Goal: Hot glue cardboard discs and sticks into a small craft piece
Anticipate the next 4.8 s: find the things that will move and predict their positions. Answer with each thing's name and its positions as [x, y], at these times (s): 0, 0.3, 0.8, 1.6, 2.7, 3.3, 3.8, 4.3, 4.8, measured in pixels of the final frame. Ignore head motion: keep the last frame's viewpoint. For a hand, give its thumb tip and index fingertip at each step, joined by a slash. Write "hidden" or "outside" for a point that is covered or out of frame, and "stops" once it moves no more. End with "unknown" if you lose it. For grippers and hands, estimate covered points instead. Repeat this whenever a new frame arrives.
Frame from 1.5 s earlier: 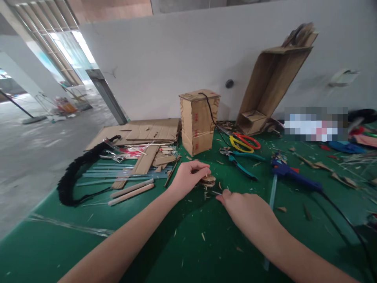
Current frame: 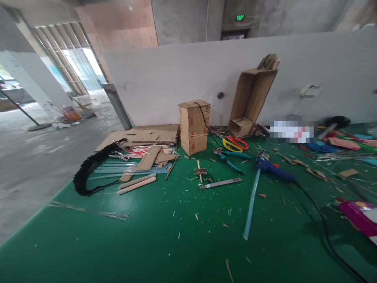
slim silver utility knife: [221, 183] [221, 183] [221, 183] [208, 178] [211, 175] [212, 174] [209, 178] stops

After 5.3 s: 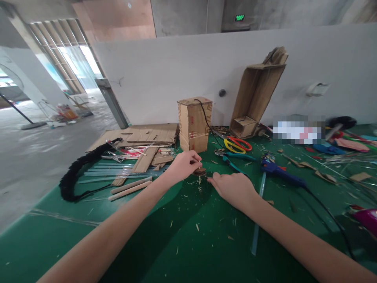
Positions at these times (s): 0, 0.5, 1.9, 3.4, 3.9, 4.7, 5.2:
right hand: [211, 179]/[221, 183] [209, 181]/[218, 184] [211, 181]/[219, 186] [208, 184]/[217, 189] [211, 182]/[218, 186] [210, 181]/[215, 185] [208, 184]/[216, 191]

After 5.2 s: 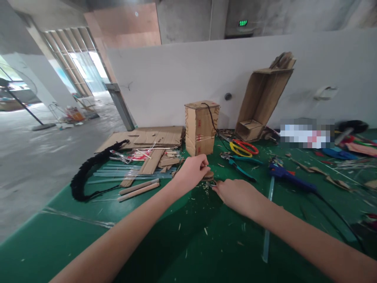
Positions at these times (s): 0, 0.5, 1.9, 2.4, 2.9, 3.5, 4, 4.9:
right hand: [216, 187]/[224, 194] [217, 183]/[224, 186] [218, 184]/[226, 189] [218, 187]/[228, 195] [217, 186]/[226, 193] [215, 186]/[225, 193] [215, 186]/[224, 193] [216, 186]/[229, 195]

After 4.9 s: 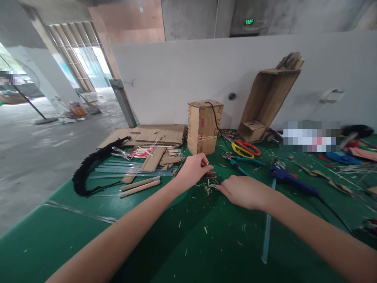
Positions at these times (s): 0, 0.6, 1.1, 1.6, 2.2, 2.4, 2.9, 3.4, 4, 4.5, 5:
right hand: [217, 186]/[229, 195] [218, 185]/[228, 192] [218, 186]/[230, 196] [217, 181]/[225, 183] [216, 184]/[224, 188] [216, 187]/[227, 197] [218, 184]/[226, 187] [218, 187]/[231, 196] [219, 189]/[231, 200] [219, 185]/[227, 188] [219, 183]/[229, 189]

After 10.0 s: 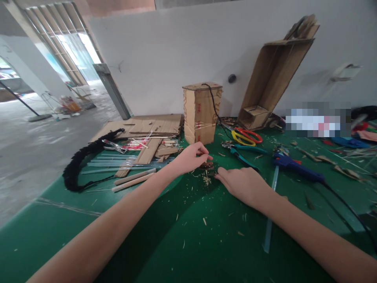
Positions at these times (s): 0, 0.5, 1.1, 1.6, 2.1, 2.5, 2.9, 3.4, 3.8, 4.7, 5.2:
cardboard discs on a wooden stick: [207, 165] [207, 166] [206, 167] [207, 166] [207, 165] [206, 166] [207, 165] [207, 166] [206, 165] [207, 166] [214, 156]
slim silver utility knife: [216, 175] [215, 171] [214, 172] [214, 172] [213, 171] [214, 174] [214, 173] [214, 174] [214, 172] [216, 174] [233, 153]
right hand: [218, 176]/[226, 178] [218, 173]/[225, 175] [217, 174]/[222, 175] [217, 174]/[223, 177] [217, 174]/[223, 176] [217, 176]/[224, 177] [217, 175]/[224, 176] [217, 177]/[223, 177] [218, 173]/[224, 175] [218, 177]/[225, 179] [226, 159]/[227, 161]

